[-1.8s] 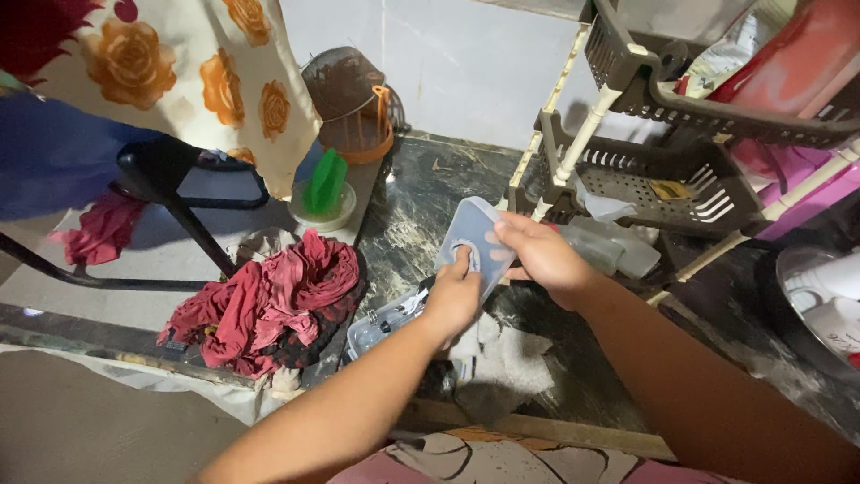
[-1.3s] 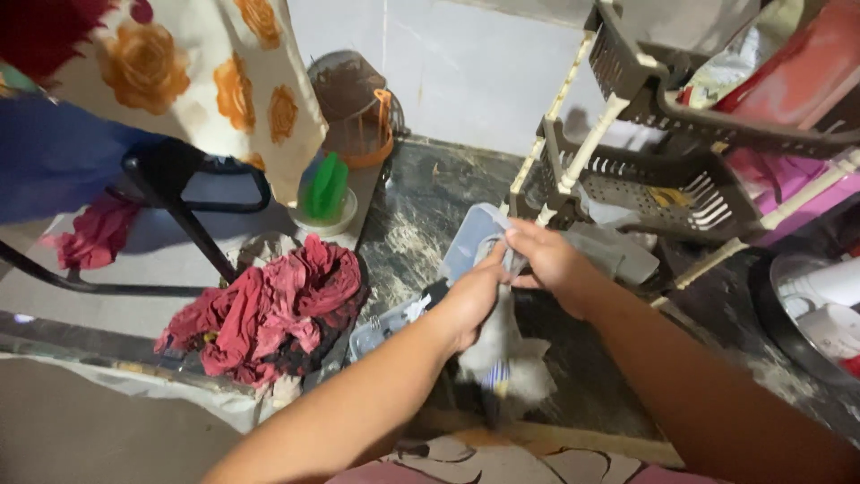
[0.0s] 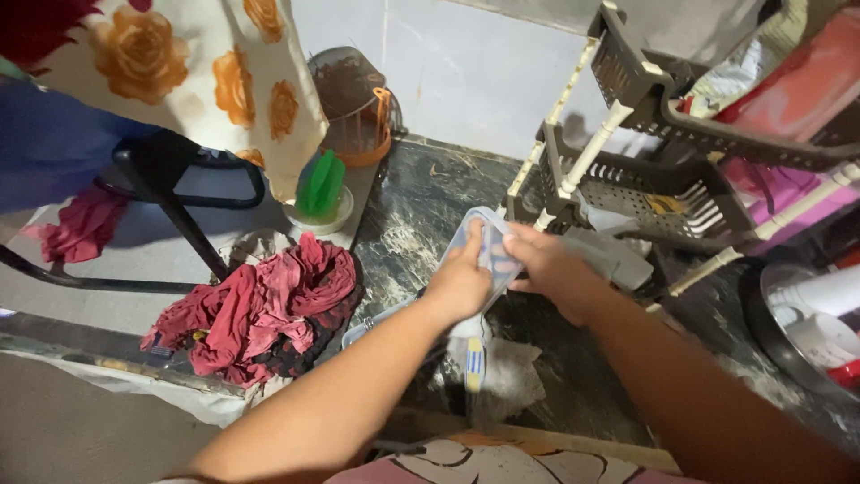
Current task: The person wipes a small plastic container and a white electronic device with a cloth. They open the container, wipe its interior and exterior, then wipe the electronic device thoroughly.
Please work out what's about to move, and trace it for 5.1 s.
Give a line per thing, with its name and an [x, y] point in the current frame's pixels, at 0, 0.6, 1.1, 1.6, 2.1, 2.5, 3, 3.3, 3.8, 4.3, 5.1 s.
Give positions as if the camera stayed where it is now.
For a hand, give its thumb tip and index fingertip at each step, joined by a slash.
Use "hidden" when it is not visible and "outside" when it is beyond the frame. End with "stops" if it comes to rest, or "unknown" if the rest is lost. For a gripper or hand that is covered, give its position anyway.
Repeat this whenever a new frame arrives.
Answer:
clear plastic hinged case: [486, 253] [485, 257] [482, 248] [479, 252] [484, 242] [476, 241] [474, 236] [473, 247] [470, 246] [463, 231] [472, 255]
grey cloth with blue and yellow stripes: [484, 356] [482, 358] [471, 359] [470, 348] [473, 351] [471, 350] [476, 355] [473, 354] [478, 361] [489, 353] [543, 345]
left hand: [482, 277]/[481, 228] [469, 299]/[473, 252] [455, 288]/[491, 250] [455, 285]/[492, 246] [457, 294]/[492, 244] [457, 303]/[493, 258] [469, 290]/[493, 244] [440, 307]/[469, 273] [467, 318]/[480, 272] [484, 314]/[476, 251] [427, 329]/[424, 325]
right hand: [512, 242]/[503, 231] [512, 245]/[503, 233] [513, 241]/[505, 230] [513, 241]/[500, 228] [513, 236]/[502, 228] [510, 234]/[493, 226] [508, 238]/[497, 229] [513, 233]/[502, 227] [512, 233]/[505, 224] [496, 227]/[486, 213] [562, 279]/[558, 285]

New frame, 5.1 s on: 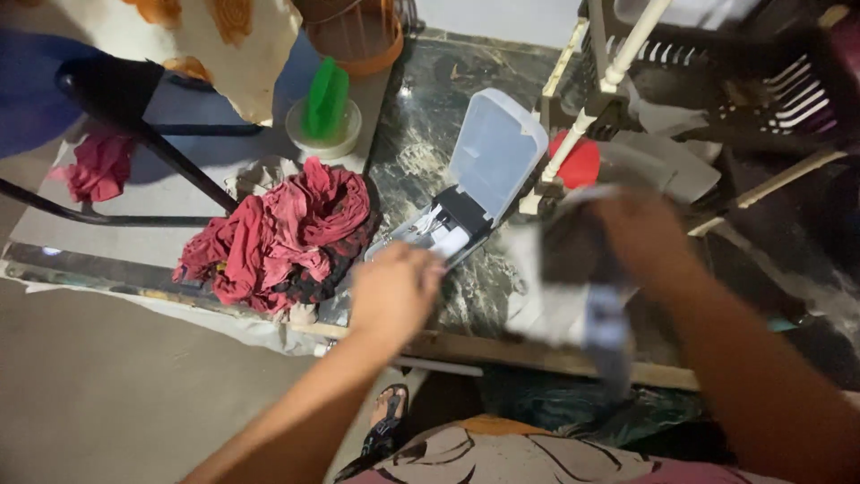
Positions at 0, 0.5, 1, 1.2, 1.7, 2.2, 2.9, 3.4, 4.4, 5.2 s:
grey cloth with blue and yellow stripes: [567, 282] [554, 259] [554, 259] [554, 259] [565, 297] [605, 259] [678, 371] [750, 293] [802, 124] outside
white cylindrical electronic device: [447, 245] [419, 258] [361, 273] [371, 270] [488, 223] [538, 191] [732, 166] [783, 251] [815, 252] outside
left hand: [436, 269]/[434, 265] [406, 291]/[392, 271] [365, 286]/[350, 262] [388, 238]/[373, 217] [434, 132]/[469, 155] [475, 78]/[507, 101] [662, 25]/[648, 84] [706, 36]/[740, 60] [727, 42]/[784, 38] [855, 22]/outside
right hand: [595, 205]/[590, 211] [443, 290]/[442, 232] [460, 266]/[461, 211] [431, 282]/[417, 224] [535, 231]/[514, 255] [637, 212]/[626, 218] [657, 189]/[643, 159] [768, 46]/[783, 75] [808, 109]/[736, 110] outside

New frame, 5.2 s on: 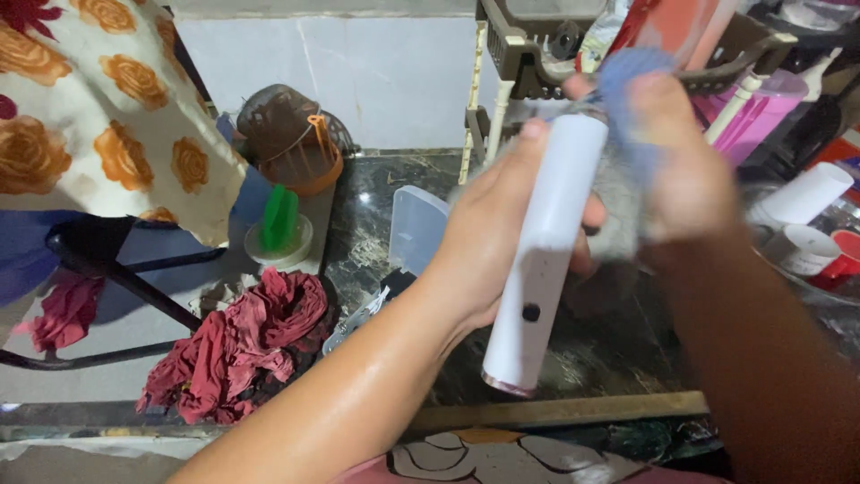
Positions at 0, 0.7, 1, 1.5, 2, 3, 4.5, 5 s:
grey cloth with blue and yellow stripes: [625, 168] [597, 246] [567, 307] [581, 244] [560, 269] [543, 332] [612, 250] [546, 282]
white cylindrical electronic device: [544, 249] [567, 209] [590, 170] [559, 208] [572, 99] [451, 63] [457, 77] [517, 166]
left hand: [525, 135]/[579, 158] [559, 113]/[549, 90] [549, 74]/[563, 92] [519, 81]/[602, 109] [565, 25]/[593, 67] outside outside outside
right hand: [647, 75]/[608, 63] [580, 222]/[570, 158] [600, 171]/[557, 160] [620, 128]/[579, 110] [569, 172]/[531, 168] [591, 264]/[557, 275] [574, 153]/[537, 137] [553, 179]/[523, 172]

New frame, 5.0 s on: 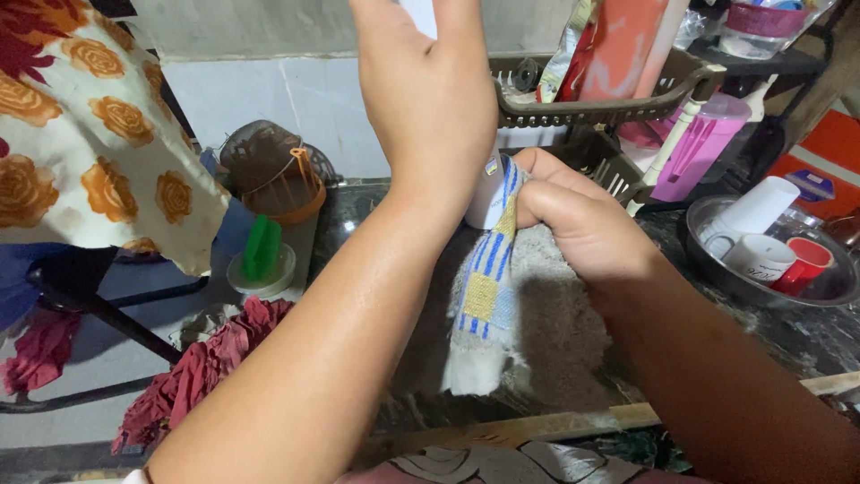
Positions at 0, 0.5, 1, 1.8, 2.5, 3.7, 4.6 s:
grey cloth with blue and yellow stripes: [517, 296] [514, 306] [509, 304] [495, 329] [480, 333] [471, 333] [471, 341]
white cylindrical electronic device: [484, 188] [480, 192] [478, 197] [425, 153] [409, 164] [397, 160] [396, 160]
left hand: outside outside outside outside/[367, 4] outside/[350, 22] outside/[340, 26] [366, 9]/[343, 29]
right hand: [519, 199]/[492, 194] [513, 204]/[496, 198] [511, 214]/[489, 205] [465, 223]/[442, 238] [463, 229]/[423, 235] [444, 232]/[420, 239] [450, 231]/[422, 246]

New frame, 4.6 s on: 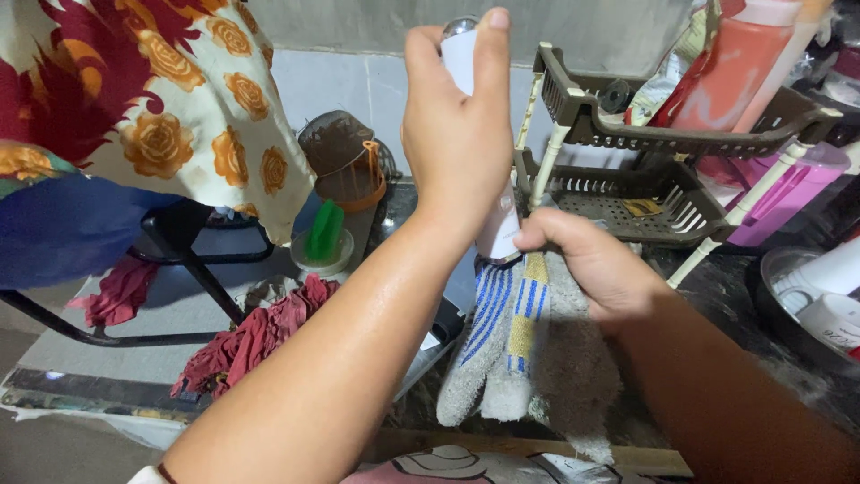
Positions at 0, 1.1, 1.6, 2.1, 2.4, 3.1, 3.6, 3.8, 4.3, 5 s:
grey cloth with blue and yellow stripes: [531, 343] [533, 297] [501, 304] [617, 244] [520, 291] [528, 290] [536, 291] [501, 314] [476, 336] [516, 336]
white cylindrical electronic device: [490, 161] [467, 157] [477, 136] [473, 131] [481, 119] [518, 120] [516, 141] [499, 138] [488, 153] [505, 199]
left hand: [497, 24]/[462, 39] [419, 33]/[432, 67] [397, 36]/[437, 74] outside/[421, 33] outside/[470, 24] [483, 52]/[519, 60] [477, 66]/[532, 119] [455, 52]/[515, 114] [441, 37]/[496, 86] [480, 80]/[513, 102]
right hand: [523, 235]/[493, 246] [577, 168]/[524, 190] [542, 183]/[557, 173] [669, 130]/[615, 131] [560, 156]/[528, 147] [548, 132]/[532, 157] [546, 157]/[512, 149] [530, 202]/[525, 190] [518, 246]/[508, 200] [523, 181]/[475, 179]

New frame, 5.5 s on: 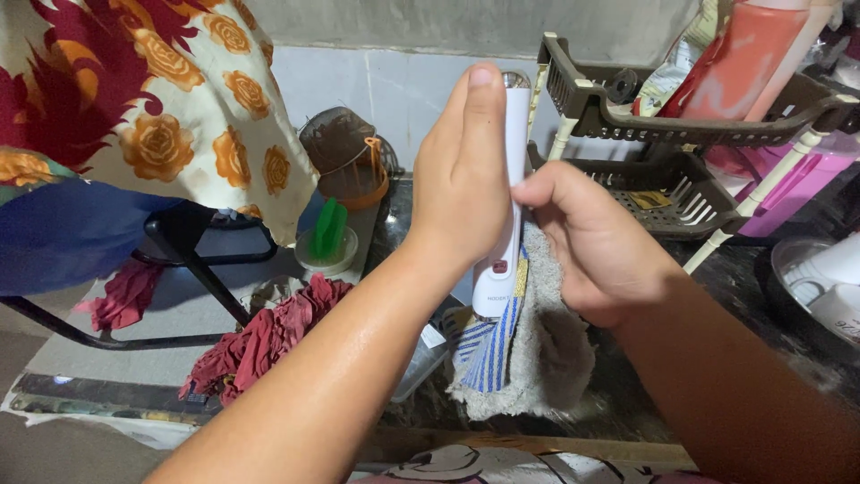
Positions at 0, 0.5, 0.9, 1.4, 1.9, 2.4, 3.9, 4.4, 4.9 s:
grey cloth with blue and yellow stripes: [527, 336] [544, 294] [562, 296] [554, 300] [551, 318] [545, 320] [528, 331] [528, 332] [577, 206]
white cylindrical electronic device: [511, 199] [472, 199] [490, 200] [486, 199] [488, 205] [487, 203] [445, 156] [455, 179] [459, 211]
left hand: [478, 75]/[510, 96] [420, 73]/[483, 119] [434, 71]/[488, 121] [430, 67]/[481, 101] [435, 72]/[491, 129] [426, 72]/[494, 135] [364, 21]/[444, 63] [389, 52]/[453, 89] [408, 92]/[473, 135]
right hand: [523, 183]/[477, 195] [573, 202]/[559, 154] [517, 164]/[508, 152] [512, 181]/[501, 172] [521, 162]/[510, 159] [519, 191]/[510, 185] [504, 221]/[492, 216] [529, 242]/[500, 228] [611, 112]/[643, 67]

